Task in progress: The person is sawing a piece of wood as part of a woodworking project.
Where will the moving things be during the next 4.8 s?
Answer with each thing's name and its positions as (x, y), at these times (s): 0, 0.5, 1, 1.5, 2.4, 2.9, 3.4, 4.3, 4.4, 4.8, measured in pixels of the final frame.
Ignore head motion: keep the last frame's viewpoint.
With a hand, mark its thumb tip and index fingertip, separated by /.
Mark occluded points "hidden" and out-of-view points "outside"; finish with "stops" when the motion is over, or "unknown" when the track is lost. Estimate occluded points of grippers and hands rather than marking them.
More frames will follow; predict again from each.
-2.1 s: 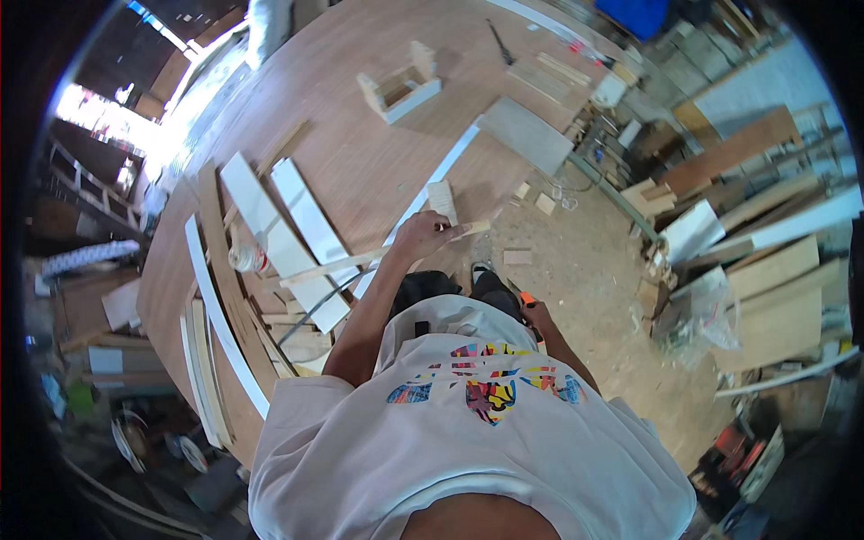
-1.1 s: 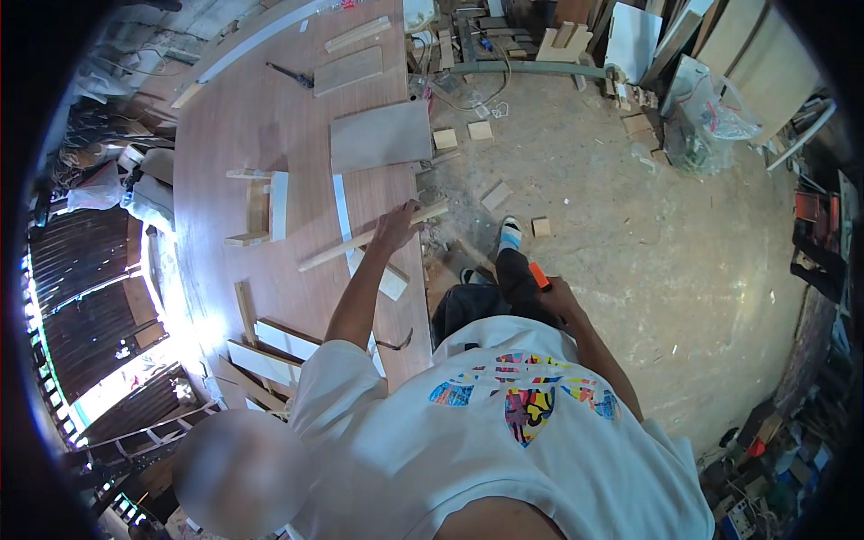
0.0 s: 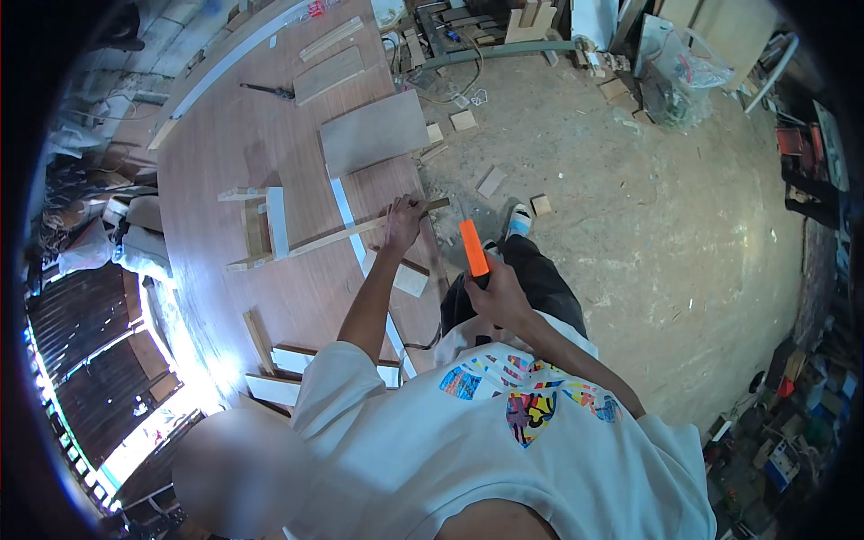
orange-handled hand saw: (471, 243) (453, 247) (443, 249) (432, 253) (444, 250) (441, 250) (442, 248) (445, 247) (438, 252) (452, 267)
left hand: (423, 214)/(425, 204) (429, 214)/(427, 204) (428, 214)/(429, 203) (426, 215)/(426, 207) (434, 205)/(429, 199) stops
right hand: (469, 278)/(473, 271) (448, 290)/(449, 276) (442, 297)/(442, 283) (431, 300)/(434, 285) (439, 294)/(440, 283) (437, 294)/(438, 283) (438, 291)/(439, 283) (436, 298)/(440, 287) (438, 300)/(442, 289) (447, 314)/(448, 307)

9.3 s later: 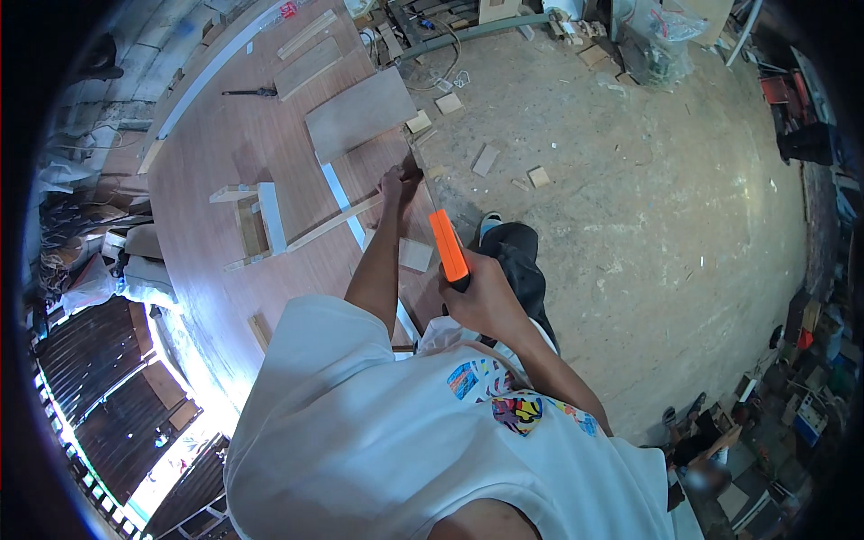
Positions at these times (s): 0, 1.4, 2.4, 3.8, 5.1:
orange-handled hand saw: (444, 234) (435, 219) (441, 200) (432, 219) (433, 202)
right hand: (447, 282)/(450, 276) (437, 255)/(440, 251) (439, 240)/(443, 239) (436, 243)/(440, 242) (434, 234)/(440, 234)

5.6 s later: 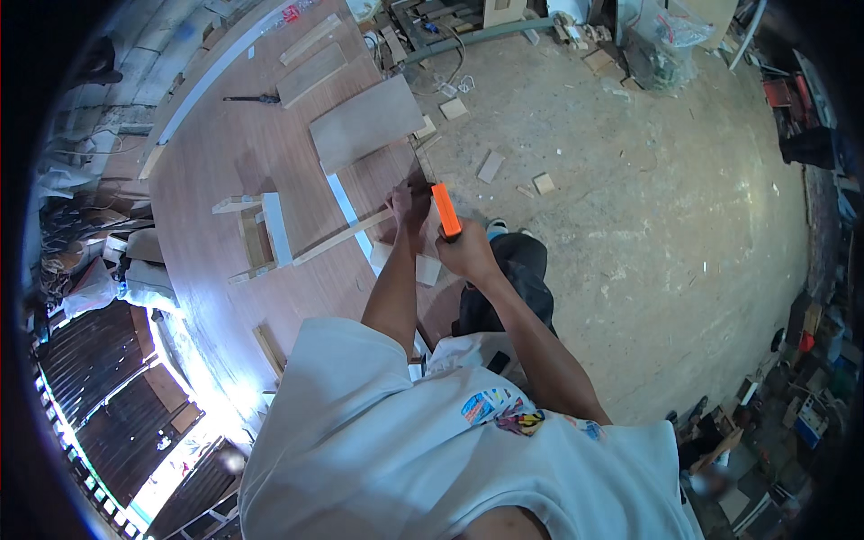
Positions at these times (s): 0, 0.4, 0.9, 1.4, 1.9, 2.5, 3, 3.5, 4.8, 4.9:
orange-handled hand saw: (444, 204) (457, 192) (443, 224) (462, 234) (440, 202) (432, 187) (414, 209) (459, 268) (447, 243) (464, 239)
long thin wooden strip: (373, 220) (388, 214) (370, 225) (383, 221) (370, 222) (371, 220) (355, 224) (360, 226) (360, 228) (374, 221)
left hand: (425, 189)/(411, 181) (445, 189)/(435, 185) (436, 191)/(423, 187) (438, 189)/(431, 188) (435, 191)/(429, 186) (435, 187)/(428, 183) (408, 187)/(404, 185) (421, 187)/(415, 188) (422, 186)/(421, 190) (429, 187)/(428, 190)
right hand: (439, 246)/(444, 243) (446, 230)/(449, 228) (443, 256)/(447, 253) (456, 268)/(459, 267) (439, 235)/(441, 235) (432, 219)/(435, 219) (420, 247)/(423, 243) (455, 307)/(459, 309) (454, 286)/(452, 282) (458, 277)/(455, 273)

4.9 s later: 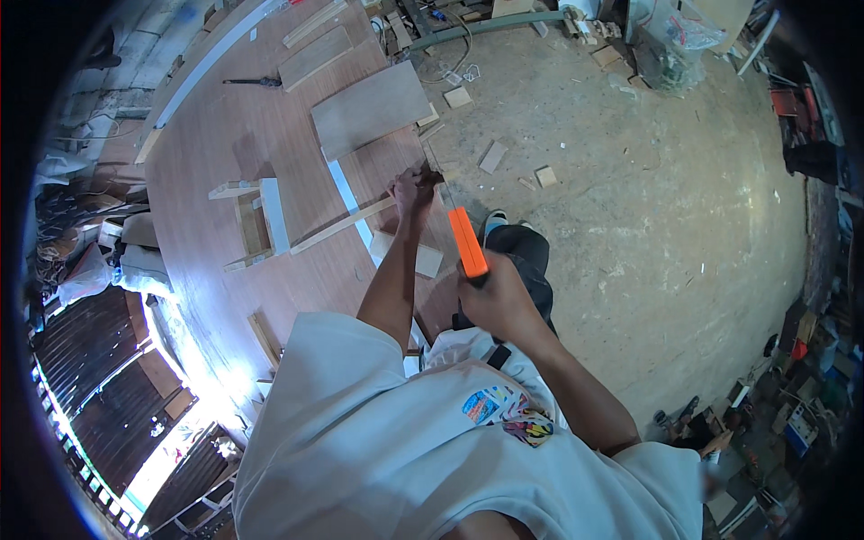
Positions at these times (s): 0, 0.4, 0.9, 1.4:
orange-handled hand saw: (464, 232) (477, 226) (573, 238) (594, 331)
left hand: (427, 175)/(426, 178) (429, 177)/(423, 176) (423, 173)/(416, 171) (414, 187)/(410, 173)
right hand: (457, 271)/(455, 267) (468, 254)/(470, 252) (573, 264)/(578, 262) (591, 322)/(590, 324)

